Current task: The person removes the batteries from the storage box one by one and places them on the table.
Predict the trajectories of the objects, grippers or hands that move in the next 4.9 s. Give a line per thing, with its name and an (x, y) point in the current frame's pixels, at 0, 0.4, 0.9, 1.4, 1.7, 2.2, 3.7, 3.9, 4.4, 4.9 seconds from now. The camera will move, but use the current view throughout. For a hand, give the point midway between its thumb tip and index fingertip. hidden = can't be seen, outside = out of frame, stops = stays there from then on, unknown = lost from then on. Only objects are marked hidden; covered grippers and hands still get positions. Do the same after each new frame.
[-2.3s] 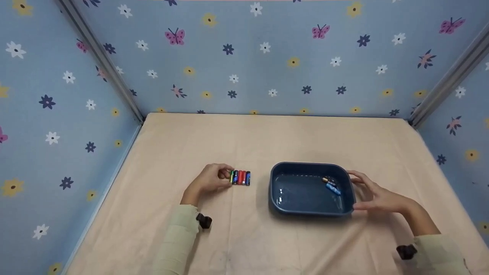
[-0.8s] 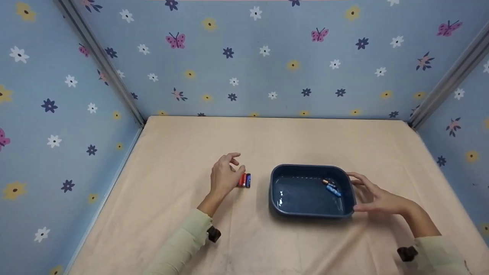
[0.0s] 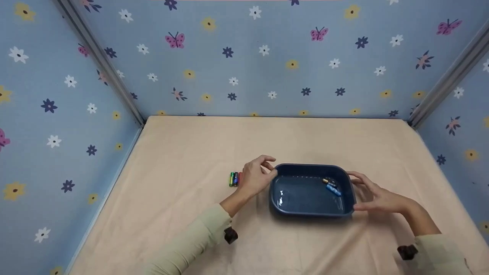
black and gold battery: (329, 183) (329, 183) (329, 183) (329, 183) (329, 183) (331, 184) (336, 198) (337, 201) (335, 202) (333, 203)
left hand: (270, 162) (288, 172) (305, 174) (317, 179) (319, 179) (320, 181) (329, 194) (329, 196) (329, 199) (326, 199)

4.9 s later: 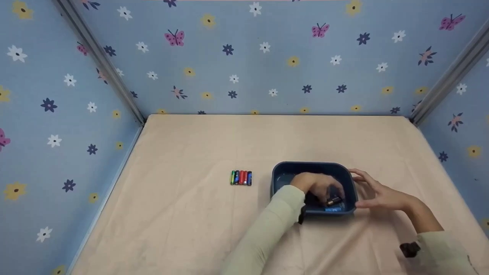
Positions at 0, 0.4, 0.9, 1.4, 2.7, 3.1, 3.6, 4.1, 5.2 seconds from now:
black and gold battery: (335, 201) (334, 200) (332, 199) (328, 194) (280, 172) (259, 169) (237, 167) (229, 172) (229, 177)
left hand: (328, 197) (326, 196) (325, 195) (321, 190) (273, 169) (251, 167) (230, 165) (222, 170) (224, 173)

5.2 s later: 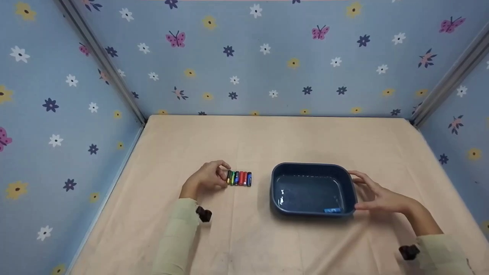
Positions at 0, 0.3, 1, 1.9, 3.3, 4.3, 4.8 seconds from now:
left hand: (223, 174) (223, 168) (242, 164) (290, 180) (318, 200) (324, 205) (324, 206)

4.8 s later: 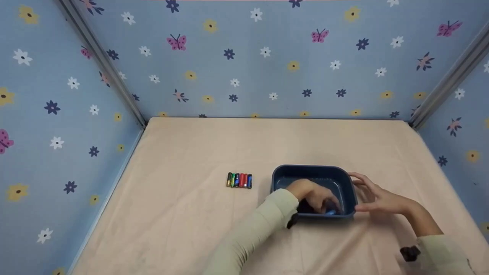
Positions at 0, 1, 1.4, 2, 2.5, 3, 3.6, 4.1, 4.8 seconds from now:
light blue battery: (330, 212) (323, 206) (321, 199) (299, 189) (273, 178) (245, 174) (225, 171) (224, 178) (226, 179)
left hand: (324, 208) (316, 203) (314, 197) (293, 186) (269, 176) (240, 173) (220, 169) (219, 175) (221, 176)

